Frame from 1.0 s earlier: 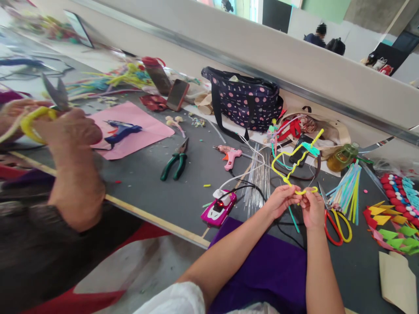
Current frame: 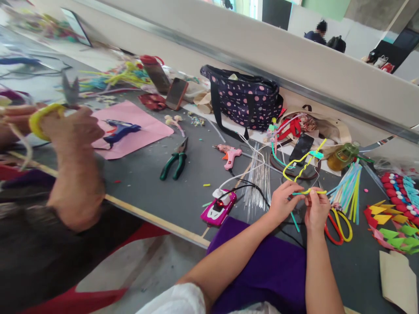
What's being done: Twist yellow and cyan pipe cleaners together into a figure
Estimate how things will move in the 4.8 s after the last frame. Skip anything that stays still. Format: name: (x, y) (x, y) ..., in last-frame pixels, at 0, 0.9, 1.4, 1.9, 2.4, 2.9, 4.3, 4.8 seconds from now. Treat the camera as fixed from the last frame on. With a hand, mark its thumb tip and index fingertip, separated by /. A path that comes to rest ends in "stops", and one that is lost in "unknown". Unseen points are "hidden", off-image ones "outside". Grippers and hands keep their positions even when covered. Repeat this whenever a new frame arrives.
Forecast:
yellow and cyan pipe cleaner figure: (305, 168) (323, 182) (324, 179) (313, 171) (317, 178) (307, 172) (315, 176) (311, 171)
left hand: (305, 196)/(306, 191) (305, 196)/(304, 199) (304, 194)/(303, 194) (299, 189)/(299, 189) (302, 197)/(303, 198) (299, 190)/(297, 191) (293, 187)/(291, 184) (287, 183)/(286, 179)
right hand: (312, 190)/(311, 192) (308, 191)/(306, 192) (306, 192)/(304, 192) (302, 191)/(299, 190) (316, 190)/(318, 183) (310, 192)/(310, 185) (314, 199)/(320, 189) (295, 196)/(289, 191)

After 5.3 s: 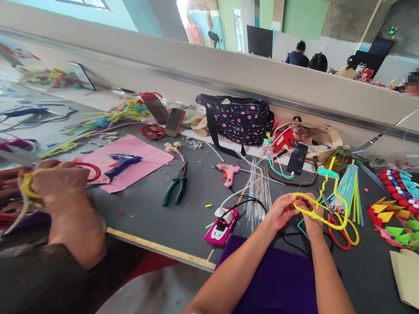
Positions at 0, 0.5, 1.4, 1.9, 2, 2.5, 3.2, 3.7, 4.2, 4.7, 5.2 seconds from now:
yellow and cyan pipe cleaner figure: (323, 194) (329, 207) (329, 197) (315, 193) (314, 191) (285, 185) (281, 185) (284, 184) (293, 176) (294, 176) (298, 176)
left hand: (296, 198)/(298, 197) (300, 202)/(301, 202) (301, 204)/(301, 199) (300, 205)/(300, 199) (299, 205)/(300, 199) (300, 205)/(300, 199) (300, 208)/(304, 196) (299, 204)/(303, 195) stops
right hand: (298, 201)/(295, 197) (300, 201)/(300, 203) (306, 198)/(305, 199) (305, 198)/(303, 200) (305, 198)/(303, 200) (304, 197)/(303, 200) (303, 197)/(302, 201) (302, 197)/(302, 199) (308, 195)/(307, 196) stops

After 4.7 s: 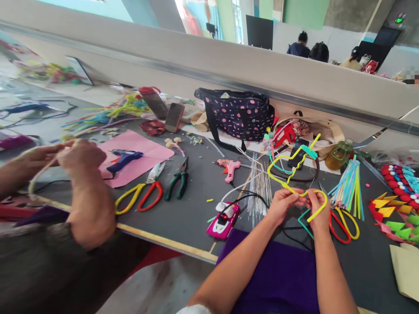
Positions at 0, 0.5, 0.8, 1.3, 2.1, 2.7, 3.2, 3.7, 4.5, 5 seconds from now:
yellow and cyan pipe cleaner figure: (295, 171) (298, 171) (300, 172) (297, 169) (302, 176) (306, 179) (310, 181) (307, 179) (305, 178) (316, 185)
left hand: (300, 195)/(303, 193) (299, 196)/(303, 193) (295, 190)/(298, 189) (291, 189)/(292, 190) (300, 197)/(298, 195) (304, 202)/(302, 205) (305, 201)/(303, 204) (301, 197)/(298, 201) (296, 194)/(294, 197) (300, 198)/(297, 203)
right hand: (310, 190)/(308, 192) (309, 192)/(308, 194) (314, 191)/(313, 193) (312, 193)/(311, 195) (312, 192)/(310, 194) (305, 196)/(302, 199) (305, 196)/(303, 198) (308, 195)/(306, 194) (328, 191)/(322, 196) (315, 193)/(312, 205)

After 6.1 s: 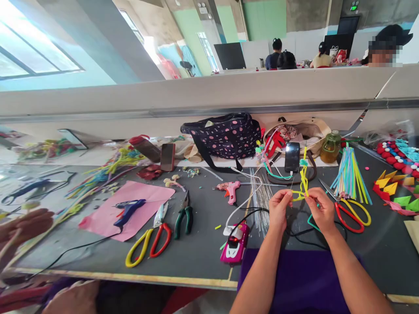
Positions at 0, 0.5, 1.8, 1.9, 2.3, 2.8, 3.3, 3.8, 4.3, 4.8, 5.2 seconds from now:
yellow and cyan pipe cleaner figure: (304, 181) (304, 181) (300, 179) (299, 177) (306, 180) (318, 186) (320, 182) (323, 185) (321, 185) (297, 178) (296, 179)
left hand: (292, 193)/(292, 193) (294, 194)/(293, 193) (283, 191)/(282, 192) (281, 190)/(280, 192) (285, 192)/(284, 194) (297, 195)/(296, 196) (301, 198)/(299, 193) (304, 198)/(302, 193) (304, 201)/(303, 194) stops
right hand: (308, 199)/(305, 198) (310, 192)/(308, 190) (316, 190)/(312, 196) (309, 195)/(306, 201) (300, 198)/(295, 196) (303, 196)/(303, 197) (307, 193)/(307, 197) (303, 194)/(303, 197) stops

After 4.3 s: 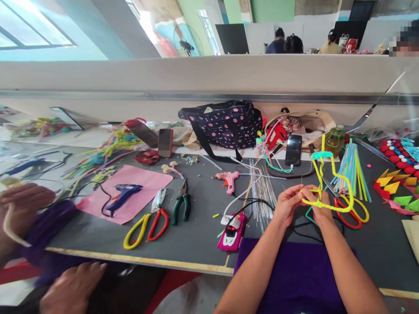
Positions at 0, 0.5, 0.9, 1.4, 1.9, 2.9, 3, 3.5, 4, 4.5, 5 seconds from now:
yellow and cyan pipe cleaner figure: (321, 181) (297, 172) (296, 173) (296, 172) (293, 172) (292, 168) (292, 168) (293, 168) (295, 168) (295, 185) (294, 185)
left hand: (304, 195)/(303, 188) (303, 197)/(302, 188) (303, 197)/(302, 187) (303, 196)/(304, 187) (306, 193)/(305, 190) (296, 188)/(297, 187) (292, 185)/(295, 186) (289, 184)/(292, 186) (286, 182)/(291, 179) (281, 180)/(285, 177) (282, 181)/(283, 179)
right hand: (303, 190)/(303, 193) (302, 190)/(302, 194) (302, 190)/(301, 193) (304, 189)/(304, 193) (309, 187)/(309, 191) (310, 186)/(310, 188) (311, 185)/(311, 188) (313, 184)/(312, 186) (317, 183)/(317, 185) stops

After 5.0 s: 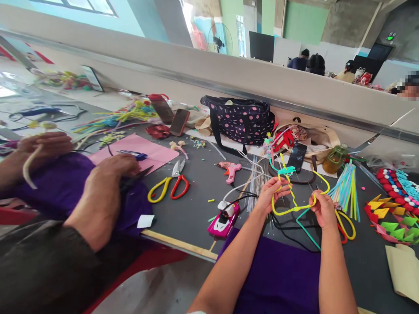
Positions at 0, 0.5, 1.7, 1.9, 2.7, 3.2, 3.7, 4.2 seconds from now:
yellow and cyan pipe cleaner figure: (293, 189) (292, 189) (292, 186) (294, 183) (286, 175) (286, 174) (295, 176) (298, 175)
left hand: (283, 182)/(283, 182) (282, 181)/(281, 183) (281, 180)/(280, 182) (282, 180)/(282, 180) (302, 199)/(301, 197) (302, 197)/(303, 203) (302, 198)/(301, 201) (301, 198)/(299, 202)
right hand: (315, 192)/(314, 196) (315, 192)/(313, 194) (313, 190)/(313, 193) (317, 189)/(316, 192) (304, 193)/(302, 194) stops

